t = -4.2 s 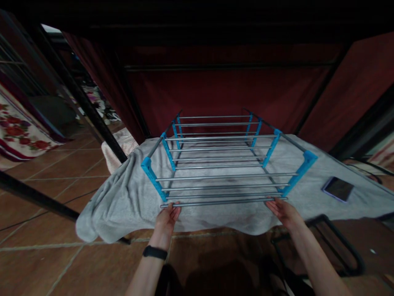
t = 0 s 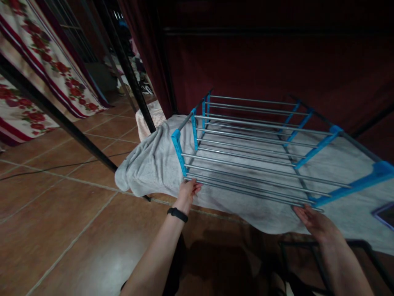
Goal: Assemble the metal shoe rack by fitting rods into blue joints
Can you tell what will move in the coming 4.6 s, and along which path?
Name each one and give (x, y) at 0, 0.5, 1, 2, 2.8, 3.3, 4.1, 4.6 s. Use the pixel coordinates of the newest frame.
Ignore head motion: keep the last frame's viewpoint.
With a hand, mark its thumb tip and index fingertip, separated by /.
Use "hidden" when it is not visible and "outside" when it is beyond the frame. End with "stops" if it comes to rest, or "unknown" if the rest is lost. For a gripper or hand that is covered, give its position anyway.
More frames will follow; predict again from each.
left hand: (197, 180)/(196, 181) (204, 185)/(204, 185) (203, 187)/(206, 187) (201, 186)/(207, 185) (199, 184)/(203, 181) stops

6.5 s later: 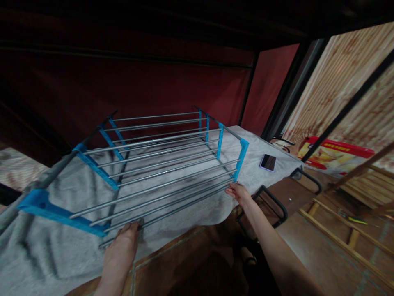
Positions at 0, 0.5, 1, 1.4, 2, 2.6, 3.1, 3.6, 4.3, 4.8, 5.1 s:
gray metal rod: (186, 205) (185, 205) (185, 208) (184, 207) (184, 209) (184, 207) (188, 204) (188, 203) (182, 207) (172, 210) (167, 211)
left hand: (135, 231)/(140, 226) (136, 232)/(141, 225) (134, 234)/(143, 227) (135, 234)/(143, 228) (137, 234)/(144, 229) (136, 233)/(144, 228) (132, 234)/(141, 227) (111, 240)/(112, 233) (107, 238)/(104, 235) (133, 224)/(130, 222) (143, 222)/(139, 220)
right hand: (229, 185)/(231, 184) (229, 186)/(231, 184) (230, 187)/(232, 185) (232, 187)/(233, 185) (232, 188)/(233, 186) (232, 187)/(232, 184) (229, 184)/(229, 183) (232, 183)/(231, 182) (228, 187)/(228, 185) (222, 191)/(222, 189) (220, 191)/(219, 190)

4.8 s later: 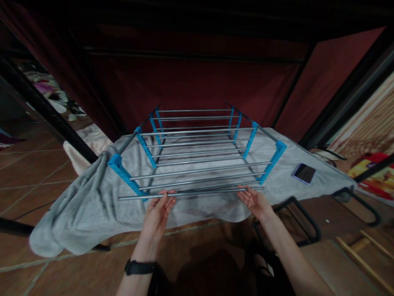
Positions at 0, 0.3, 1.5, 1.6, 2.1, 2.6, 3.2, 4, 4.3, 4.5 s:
gray metal rod: (198, 193) (194, 194) (164, 190) (159, 188) (181, 181) (201, 204) (204, 200) (205, 197) stops
left hand: (168, 195)/(167, 193) (176, 196)/(173, 194) (172, 190)/(176, 183) (169, 189)/(172, 181) (188, 196)/(188, 186) (203, 212)/(203, 201) (189, 206)/(191, 202) (153, 209)/(156, 206) (148, 208)/(147, 205) (149, 205)/(144, 201)
right hand: (246, 189)/(247, 187) (244, 189)/(244, 188) (222, 201)/(218, 202) (218, 207)/(211, 212) (225, 202)/(218, 203) (234, 197)/(231, 191) (240, 191)/(239, 190) (251, 189)/(252, 188) (254, 189)/(255, 189) (255, 189)/(256, 188)

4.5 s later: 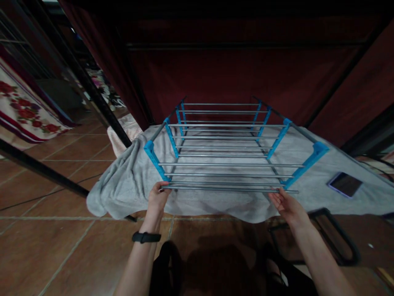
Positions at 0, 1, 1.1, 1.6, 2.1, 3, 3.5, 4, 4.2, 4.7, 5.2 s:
gray metal rod: (225, 189) (213, 186) (207, 184) (187, 174) (189, 171) (231, 188) (223, 190) (222, 192) (224, 192) (227, 189) (228, 189)
left hand: (171, 189)/(168, 184) (193, 183)/(190, 181) (196, 183)/(193, 180) (207, 185)/(210, 181) (199, 179)/(203, 175) (224, 193)/(227, 188) (221, 194)/(223, 190) (213, 196)/(218, 194) (210, 196)/(215, 193) (204, 192)/(208, 190) (202, 191)/(206, 191)
right hand: (278, 192)/(279, 191) (267, 195)/(268, 192) (264, 196)/(265, 194) (241, 204)/(238, 204) (238, 206)/(237, 209) (259, 188)/(255, 183) (262, 188)/(261, 183) (263, 189)/(264, 188) (266, 189)/(267, 188) (272, 190)/(272, 188) (273, 189)/(275, 189)

